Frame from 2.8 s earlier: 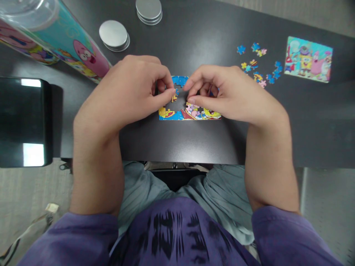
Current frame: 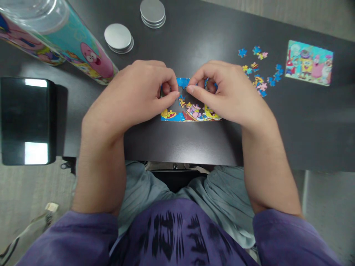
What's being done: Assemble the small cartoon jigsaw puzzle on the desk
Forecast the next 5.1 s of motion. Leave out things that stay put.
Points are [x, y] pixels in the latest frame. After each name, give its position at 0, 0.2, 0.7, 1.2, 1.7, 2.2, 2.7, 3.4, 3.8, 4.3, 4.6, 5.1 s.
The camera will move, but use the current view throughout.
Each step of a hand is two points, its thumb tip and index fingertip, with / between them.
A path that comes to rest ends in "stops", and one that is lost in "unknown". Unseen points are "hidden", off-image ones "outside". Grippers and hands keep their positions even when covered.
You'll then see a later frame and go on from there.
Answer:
blue and red puzzle piece: hidden hidden hidden hidden [257, 69] [191, 95] [182, 106] stops
left hand: [177, 93]/[174, 97] [180, 101]/[179, 99] [179, 100]/[174, 98] [178, 99]/[172, 98] [177, 99]/[173, 95] [171, 92]/[174, 93] [175, 93]/[178, 93] [180, 99]/[180, 95] [181, 100]/[180, 96] [181, 100]/[182, 95] [180, 91]/[177, 93] [177, 97]/[178, 98]
right hand: [177, 92]/[191, 92] [205, 73]/[213, 75] [288, 54]/[298, 53] [249, 77]/[251, 70] [246, 79]/[259, 66] [185, 100]/[194, 94] [186, 110]/[187, 111] [185, 109]/[188, 106] [182, 102]/[190, 101] [182, 99]/[189, 100] [184, 100]/[193, 101] [182, 101]/[191, 93]

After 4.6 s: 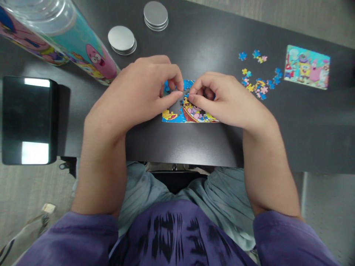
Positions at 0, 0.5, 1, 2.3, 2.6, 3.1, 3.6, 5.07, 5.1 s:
blue puzzle piece: [242, 56] [242, 56] [242, 56] [242, 56] [242, 56] [246, 61] [245, 65] [187, 85] [187, 85]
left hand: [182, 92]/[179, 94] [179, 98]/[179, 100] [182, 102]/[175, 101] [179, 96]/[172, 101] [179, 95]/[172, 100] [176, 94]/[173, 97] [174, 93]/[173, 97] [175, 97]/[177, 94] [176, 99]/[177, 95]
right hand: [185, 102]/[194, 103] [183, 103]/[192, 95] [251, 48]/[267, 52] [266, 74]/[265, 73] [259, 68]/[246, 57] [246, 68]/[240, 62] [243, 72]/[246, 67] [188, 91]/[186, 82] [188, 90]/[185, 81]

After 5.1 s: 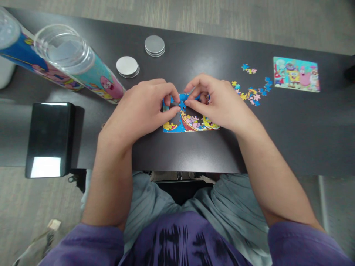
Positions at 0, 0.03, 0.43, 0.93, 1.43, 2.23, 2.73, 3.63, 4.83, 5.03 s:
blue puzzle piece: [184, 98] [184, 98] [185, 98] [182, 106] stops
pink puzzle piece: [237, 107] [237, 107] [237, 107] [237, 107] [237, 107] [237, 107] [237, 107] [230, 109] [204, 115] [203, 109]
left hand: [174, 109]/[176, 106] [175, 111]/[175, 107] [175, 114]/[176, 108] [177, 112]/[178, 107] [176, 111]/[179, 107] [178, 113]/[181, 110] [181, 112]/[180, 111] [179, 106]/[177, 106] stops
right hand: [185, 103]/[183, 95] [186, 102]/[183, 95] [181, 101]/[183, 94] [189, 105]/[185, 107] [196, 92]/[194, 95] [227, 77]/[229, 76] [258, 88]/[266, 86] [230, 113]/[232, 112] [199, 120]/[203, 112] [200, 116]/[201, 110]

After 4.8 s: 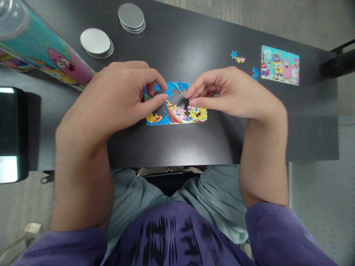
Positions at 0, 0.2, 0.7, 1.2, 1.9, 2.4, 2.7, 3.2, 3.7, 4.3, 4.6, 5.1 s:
pink puzzle piece: [190, 106] [189, 99] [194, 97] [188, 110] [183, 104] [180, 106] [180, 103] stops
yellow and pink puzzle piece: [240, 60] [240, 60] [240, 60] [240, 60] [240, 60] [240, 60] [240, 60] [240, 60] [240, 60] [240, 60] [236, 63] [237, 73]
left hand: [165, 96]/[163, 96] [163, 96]/[163, 96] [168, 96]/[165, 96] [167, 96]/[164, 96] [168, 97]/[165, 95] [169, 97]/[166, 96] [167, 99]/[164, 95] [164, 94]/[163, 95] [157, 94]/[155, 94] [157, 95]/[157, 96] [155, 94]/[157, 95] [162, 94]/[158, 96]
right hand: [185, 112]/[188, 103] [186, 107]/[187, 100] [188, 107]/[194, 98] [181, 117]/[189, 109] [178, 107]/[182, 93] [174, 108]/[180, 91] [174, 108]/[179, 99] [223, 62]/[235, 61] [243, 87]/[248, 82] [246, 70]/[243, 65] [239, 71]/[233, 64] [233, 81]/[242, 76]

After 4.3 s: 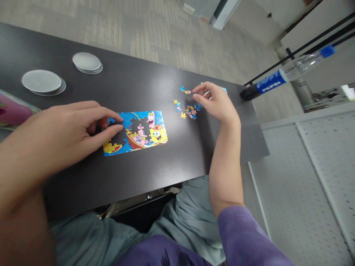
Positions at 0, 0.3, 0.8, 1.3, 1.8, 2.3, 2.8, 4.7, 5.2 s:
yellow and pink puzzle piece: [187, 92] [187, 93] [188, 101] [182, 101] [144, 132] [146, 133] stops
right hand: [194, 98]/[191, 95] [191, 98]/[186, 93] [187, 106]/[192, 102] [174, 106]/[183, 103] [146, 134]/[146, 135] [143, 135]/[144, 127] [142, 137]/[145, 129] [187, 120]/[195, 113] [188, 118]/[196, 113]

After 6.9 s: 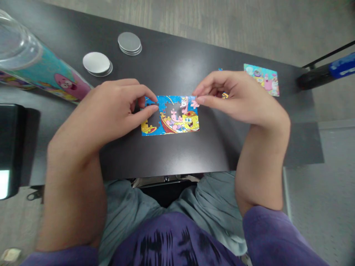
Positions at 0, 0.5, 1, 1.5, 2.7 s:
pink puzzle piece: [195, 103] [208, 106] [186, 105] [173, 114] [177, 111]
left hand: [153, 103]/[154, 105] [155, 107]/[154, 107] [153, 106]/[155, 105] [162, 112]/[164, 110] [158, 108]/[160, 111]
right hand: [189, 106]/[195, 101] [201, 109]/[208, 104] [182, 110]/[186, 106] [178, 117]/[173, 116] [172, 115]/[181, 112]

